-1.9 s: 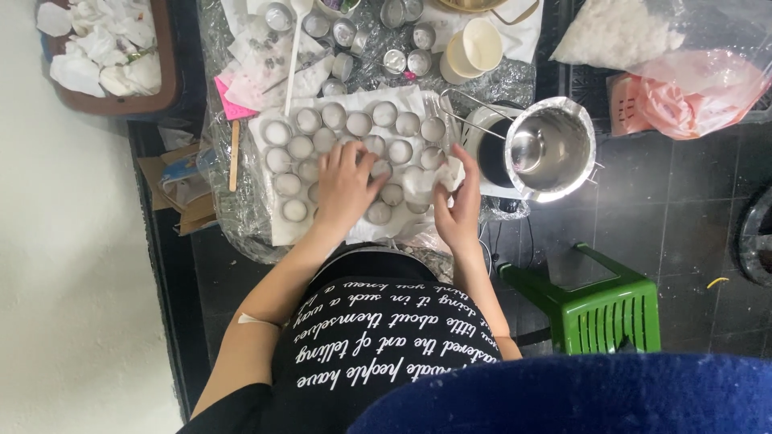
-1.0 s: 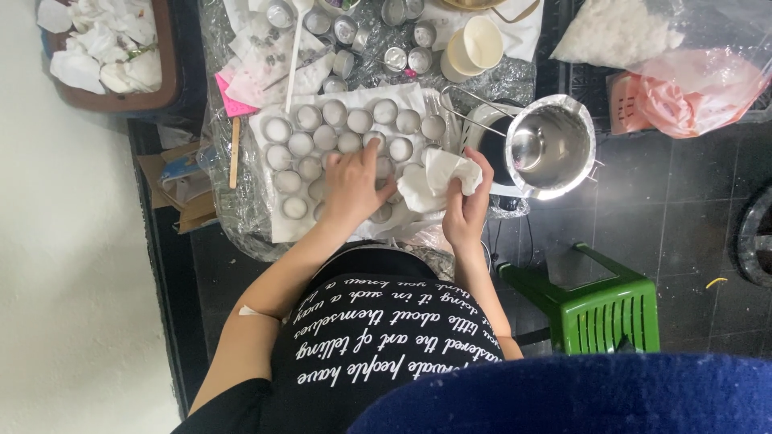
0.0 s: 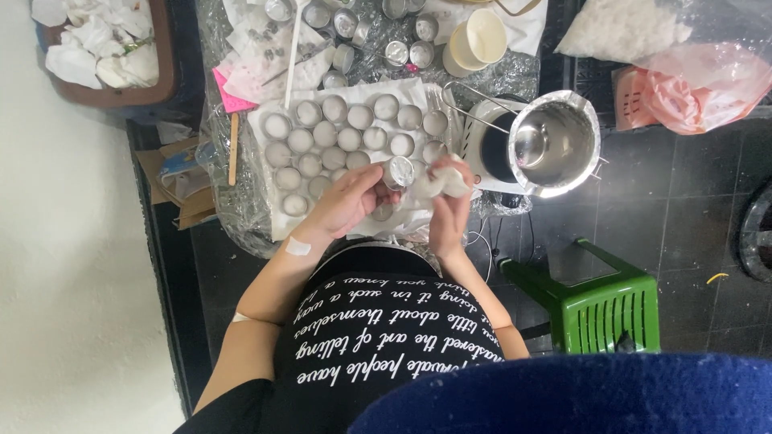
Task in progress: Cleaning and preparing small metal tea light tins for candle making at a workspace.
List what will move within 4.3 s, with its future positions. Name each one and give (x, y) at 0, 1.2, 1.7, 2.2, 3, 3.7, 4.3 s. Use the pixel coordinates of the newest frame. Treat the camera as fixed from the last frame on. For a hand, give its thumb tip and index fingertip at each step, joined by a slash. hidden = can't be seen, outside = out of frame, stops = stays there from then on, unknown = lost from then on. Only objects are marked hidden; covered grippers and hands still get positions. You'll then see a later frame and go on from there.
white paper tissue: (439, 184) (475, 220) (479, 219) (478, 222) (480, 224) (503, 218) (551, 186)
metal tea light tin: (399, 172) (454, 180) (452, 180) (452, 180) (454, 180) (463, 172) (471, 169)
left hand: (376, 168)/(399, 176) (450, 198)/(451, 164) (447, 200)/(448, 169) (450, 201)/(446, 168) (451, 201)/(448, 173) (455, 190)/(454, 165) (468, 190)/(466, 151)
right hand: (430, 197)/(446, 156) (463, 197)/(472, 194) (461, 198)/(477, 194) (463, 200)/(477, 195) (465, 200)/(476, 196) (484, 195)/(501, 200) (551, 159)/(559, 148)

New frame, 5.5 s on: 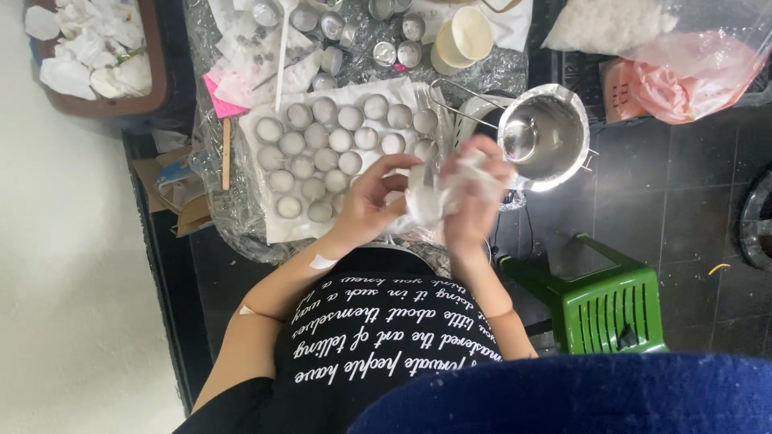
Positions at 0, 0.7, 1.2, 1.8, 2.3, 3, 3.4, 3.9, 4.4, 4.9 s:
white paper tissue: (452, 190) (402, 203) (404, 190) (466, 179) (462, 182) (408, 198) (407, 174) (407, 179) (424, 188) (420, 191)
metal tea light tin: (419, 177) hidden hidden (376, 164) stops
left hand: (416, 204)/(416, 162) (390, 193)/(404, 194) (386, 177)/(401, 171) (388, 174)/(380, 139) (395, 206)/(381, 173) (389, 212)/(391, 176) (400, 215)/(402, 178) (400, 200)/(401, 174) (407, 209)/(419, 188) (404, 211)/(403, 169)
right hand: (462, 176)/(459, 156) (400, 194)/(397, 183) (404, 193)/(406, 179) (490, 178)/(474, 169) (485, 176)/(469, 167) (413, 198)/(408, 187) (415, 185)/(401, 178) (411, 191)/(403, 182) (426, 188)/(417, 175) (426, 188)/(422, 180)

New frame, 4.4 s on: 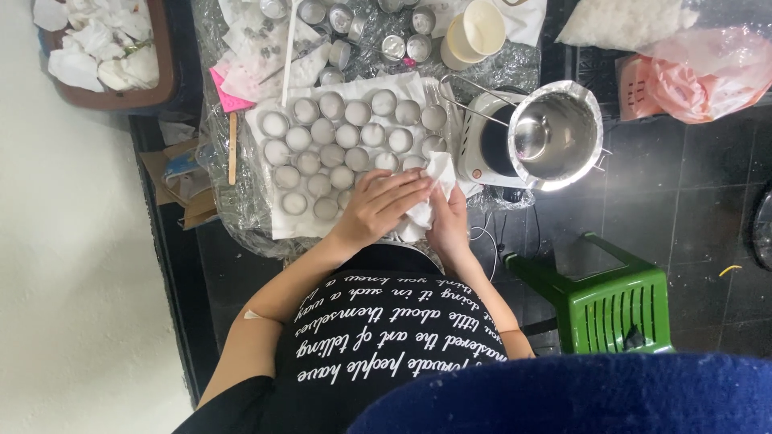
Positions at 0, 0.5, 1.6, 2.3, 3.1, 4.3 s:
white paper tissue: (432, 187) (428, 190) (439, 219) (456, 213) (441, 213) (566, 174)
left hand: (415, 208)/(427, 188) (411, 210)/(411, 168) (411, 215)/(403, 172) (392, 197)/(411, 167) (405, 213)/(411, 175) (392, 204)/(396, 173)
right hand: (434, 187)/(425, 174) (434, 187)/(430, 179) (410, 205)/(416, 197) (430, 199)/(438, 195) (424, 209)/(441, 203) (555, 150)/(559, 146)

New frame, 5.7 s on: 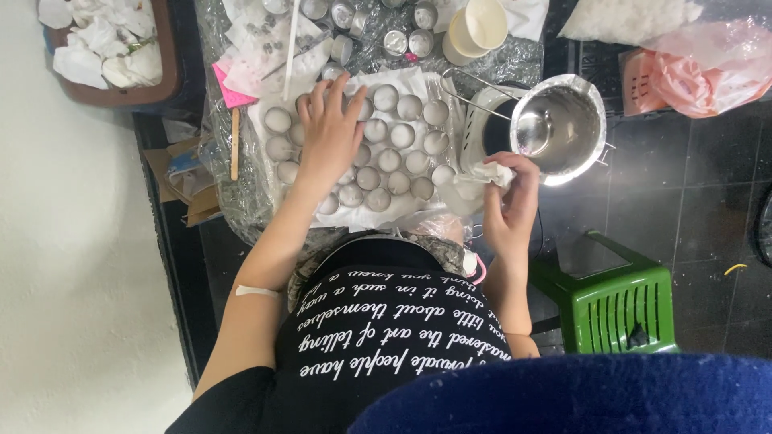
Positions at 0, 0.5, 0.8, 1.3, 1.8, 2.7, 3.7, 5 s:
white paper tissue: (478, 183) (460, 176) (413, 191) (406, 183) (417, 194) (474, 187) (434, 200) hidden
metal tea light tin: (362, 108) (362, 108) (362, 108) (362, 108) (362, 108) (362, 108) (392, 166) (343, 166)
left hand: (362, 127)/(365, 91) (406, 203)/(405, 170) (416, 202)/(411, 177) (407, 197)/(408, 165) (401, 196)/(409, 177) (402, 194)/(407, 170) (405, 191)/(401, 145) (343, 179)/(359, 149)
right hand: (492, 186)/(506, 162) (476, 174)/(494, 142) (419, 193)/(423, 153) (421, 197)/(423, 163) (414, 203)/(420, 172) (483, 181)/(488, 177) (457, 183)/(449, 175) (378, 43)/(383, 38)

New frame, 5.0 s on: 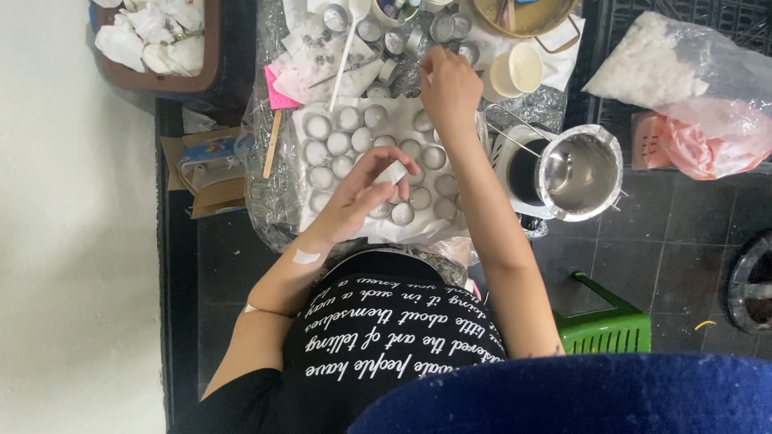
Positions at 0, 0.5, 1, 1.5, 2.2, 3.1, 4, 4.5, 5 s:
white paper tissue: hidden hidden (494, 228) (516, 236) (523, 238) (507, 245) (527, 246) (523, 253) (523, 255)
metal tea light tin: (392, 175) (407, 191) (439, 184) (476, 196) (501, 192) (499, 199) (498, 207) (507, 212) (509, 213)
left hand: (389, 186)/(406, 161) (409, 202)/(427, 182) (441, 201)/(458, 170) (465, 194)/(491, 183) (494, 204)/(518, 168) (495, 210)/(518, 172) (499, 223)/(516, 189) (505, 232)/(520, 203) (504, 240)/(514, 198)
right hand: (422, 69)/(428, 65) (438, 184)/(435, 171) (471, 206)/(481, 203) (492, 211)/(497, 206) (499, 211)/(503, 205) (484, 220)/(488, 221) (506, 220)/(510, 215) (507, 225)/(518, 221) (507, 227)/(518, 224)

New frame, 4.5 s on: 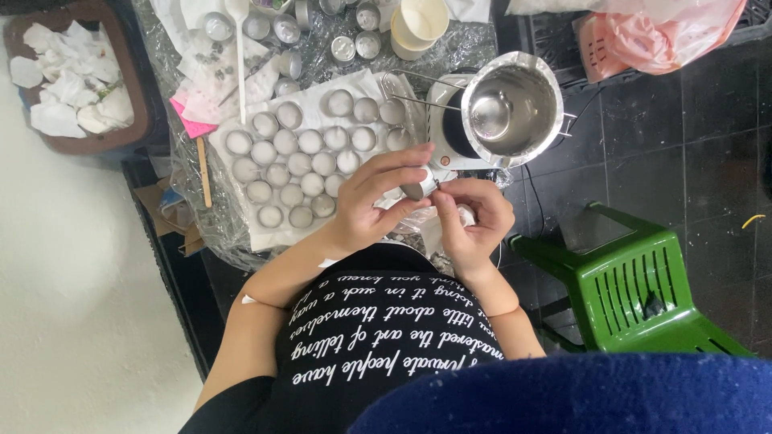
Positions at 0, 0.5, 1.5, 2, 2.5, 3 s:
left hand: (430, 203)/(424, 170) (426, 212)/(419, 167) (415, 198)/(422, 183) (415, 198)/(425, 180) (423, 200)/(433, 182) (422, 194)/(435, 174)
right hand: (439, 192)/(450, 185) (437, 195)/(446, 189) (435, 200)/(439, 194) (432, 204)/(436, 200) (444, 203)/(448, 197) (437, 208)/(439, 204)

